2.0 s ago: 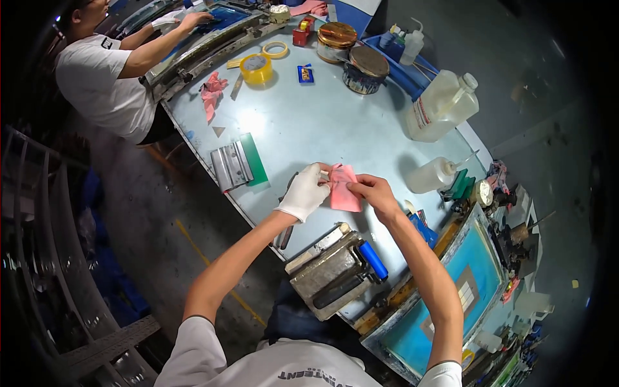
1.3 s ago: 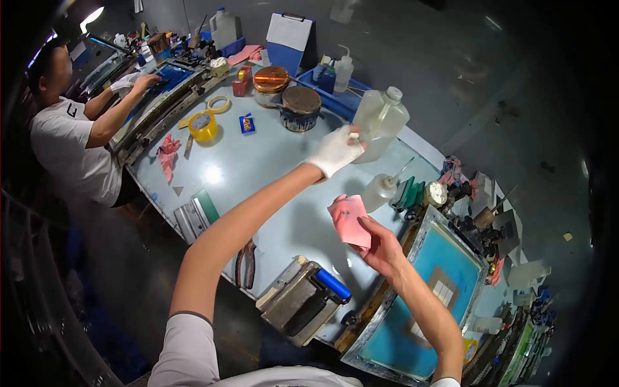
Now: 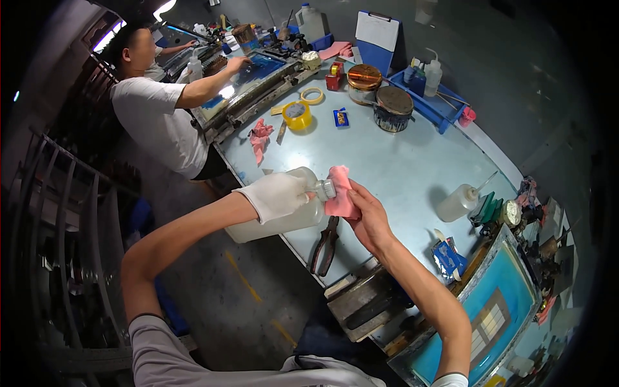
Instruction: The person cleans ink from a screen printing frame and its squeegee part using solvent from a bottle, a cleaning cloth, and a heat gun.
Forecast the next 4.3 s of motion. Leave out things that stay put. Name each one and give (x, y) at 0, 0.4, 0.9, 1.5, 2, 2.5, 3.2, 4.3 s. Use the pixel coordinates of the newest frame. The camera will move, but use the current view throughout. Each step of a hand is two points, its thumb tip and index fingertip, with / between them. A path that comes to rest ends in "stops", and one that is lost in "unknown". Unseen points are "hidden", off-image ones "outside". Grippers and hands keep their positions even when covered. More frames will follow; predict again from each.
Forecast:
ink-stained pink cloth: (339, 192) (343, 195) (366, 183) (495, 315) outside (431, 381) outside (409, 364)
large translucent solvent jug: (279, 206) (279, 204) (303, 191) (403, 124) (426, 150) stops
left hand: (308, 196)/(299, 194) (319, 197)/(304, 196) (326, 181)/(326, 178) (390, 93)/(388, 98) (394, 245)/(397, 237) (359, 346)/(360, 345) (355, 360)/(350, 362) (362, 379)/(356, 379)
right hand: (353, 191)/(342, 180) (355, 194)/(345, 184) (381, 181)/(367, 172) (508, 328)/(505, 309) outside outside/(429, 386) outside (400, 385)/(407, 376)

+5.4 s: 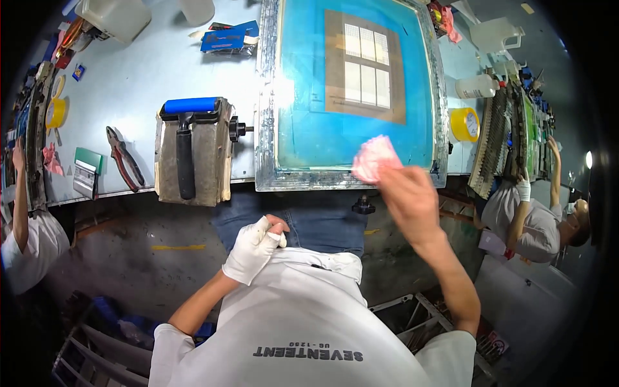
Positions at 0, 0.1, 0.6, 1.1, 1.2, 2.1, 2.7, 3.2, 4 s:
ink-stained pink cloth: (375, 160) (331, 155) (383, 156) (335, 158) (277, 158) (281, 167) (392, 157) (381, 64) (314, 109)
screen printing frame with blue mesh: (354, 85) (354, 85) (354, 85) (354, 85) (354, 85) (354, 85) (354, 78) (355, 72) (354, 66)
left hand: (280, 226)/(282, 231) (283, 226)/(285, 231) (279, 226)/(280, 231) (281, 226)/(282, 230) (281, 227)/(282, 231) (281, 214)/(286, 221) (247, 173)/(271, 189) (238, 183)/(270, 198) (239, 186)/(266, 210)
right hand: (386, 187)/(381, 174) (355, 184)/(349, 171) (392, 182)/(389, 167) (350, 184)/(343, 174) (293, 192)/(277, 179) (294, 200)/(282, 188) (401, 184)/(399, 168) (402, 92)/(391, 76) (358, 61)/(341, 49)

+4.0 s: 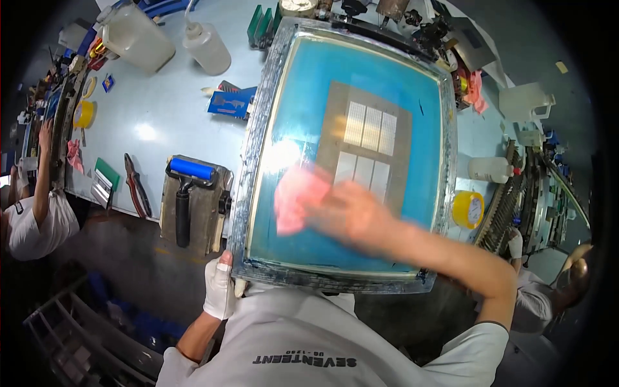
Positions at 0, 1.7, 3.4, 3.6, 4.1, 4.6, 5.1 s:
ink-stained pink cloth: (299, 197) hidden (226, 150) (181, 154) (87, 164) (83, 177) (78, 203)
screen printing frame with blue mesh: (350, 155) (367, 170) (319, 146) stops
metal squeegee with green blade: (104, 182) (104, 182) (111, 177) (112, 179) (116, 198) (104, 212) (106, 218)
left hand: (222, 251)/(244, 271) (174, 267)/(229, 260) (106, 184)/(109, 193) (110, 187)/(113, 196) (110, 203)/(116, 198) (95, 220)/(101, 212) (99, 228)/(103, 228)
right hand: (356, 149)/(339, 136) (399, 283)/(393, 270) (244, 139)/(236, 133) (183, 144)/(182, 145) (102, 174)/(95, 172) (109, 192)/(91, 186) (94, 206)/(82, 197)

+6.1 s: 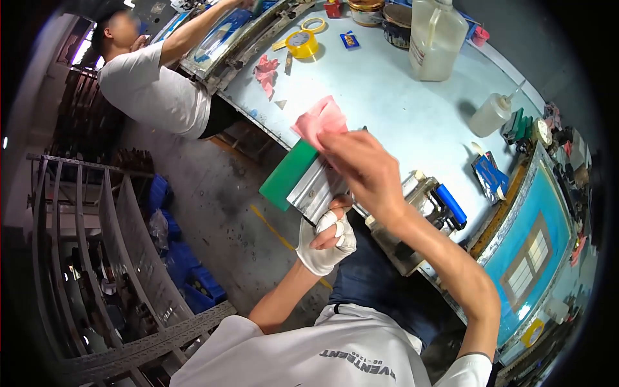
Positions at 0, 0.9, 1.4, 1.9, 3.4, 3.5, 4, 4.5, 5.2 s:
ink-stained pink cloth: (321, 122) (317, 132) (320, 132) (412, 150) hidden hidden hidden hidden hidden
metal squeegee with green blade: (308, 182) (306, 188) (309, 188) (310, 170) (372, 143) stops
left hand: (328, 201)/(327, 207) (324, 207)/(322, 215) (326, 205)/(331, 216) (304, 185)/(307, 199) (290, 95)/(285, 93) (324, 79)/(324, 83) (545, 290)/(535, 263) (572, 282)/(566, 272) unknown
right hand: (339, 167)/(327, 138) (348, 163)/(328, 145) (351, 170)/(333, 138) (434, 150)/(425, 141) (553, 330)/(555, 316) (546, 329)/(547, 318) (568, 254)/(565, 257) unknown

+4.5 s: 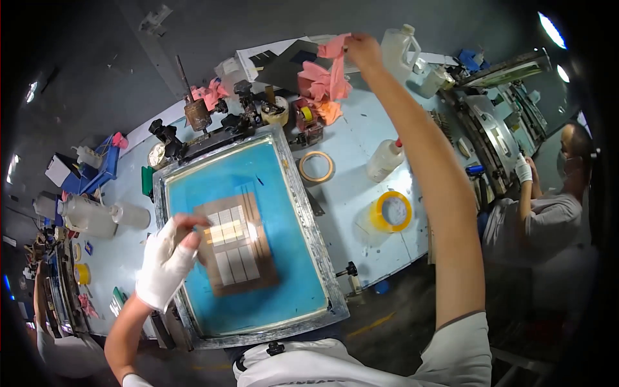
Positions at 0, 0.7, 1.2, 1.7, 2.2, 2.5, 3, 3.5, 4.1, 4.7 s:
clean pink cloth: (336, 60) (379, 127) (383, 179) (373, 200) (352, 204) (327, 143) (313, 127) (289, 166) (183, 310) (216, 308)
crumpled pink rags: (319, 80) (325, 102) stops
squeeze bottle with red cap: (385, 160) (385, 160) (385, 160) (385, 160) (385, 160) (368, 149) (357, 159) (353, 168) stops
left hand: (198, 234)/(205, 228) (371, 148)/(374, 139) (361, 172)/(375, 172) (352, 160)/(373, 166) (349, 196)/(354, 177) (315, 132)/(312, 119) (304, 129)/(305, 114) (285, 166)/(279, 139) (212, 304)/(195, 271) (257, 296)/(247, 276)
right hand: (345, 38)/(344, 40) (405, 55)/(393, 56) (441, 119)/(426, 109) (392, 165)/(387, 160) (391, 172)/(397, 155) (359, 163)/(374, 133) (351, 173)/(357, 141) (363, 169)/(389, 141) (346, 282)/(278, 251) (286, 329)/(254, 267)

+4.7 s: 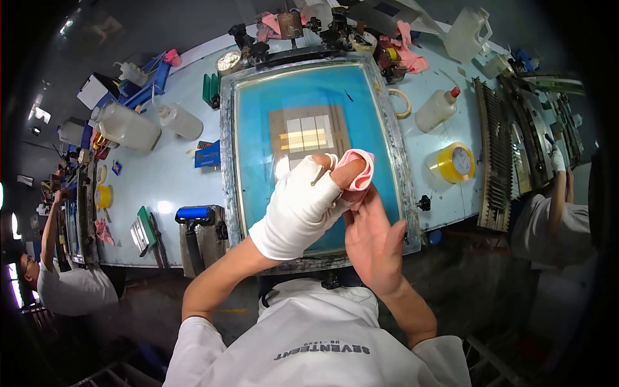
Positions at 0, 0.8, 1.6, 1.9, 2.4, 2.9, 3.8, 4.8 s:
clean pink cloth: (356, 174) (357, 182) (345, 179) (341, 174) (374, 218) (394, 247) (325, 204) (313, 211)
left hand: (350, 201)/(361, 166) (342, 197)/(365, 172) (334, 199)/(348, 179) (324, 191)/(341, 168) (354, 232)/(370, 212) (357, 255)/(386, 243) (329, 214)/(325, 187) (319, 213)/(317, 199)
right hand: (412, 223)/(355, 166) (422, 191)/(335, 169) (418, 234)/(331, 176) (430, 253)/(338, 183) (434, 190)/(331, 172) (411, 187)/(325, 183) (480, 229)/(419, 160) (487, 254)/(434, 164)

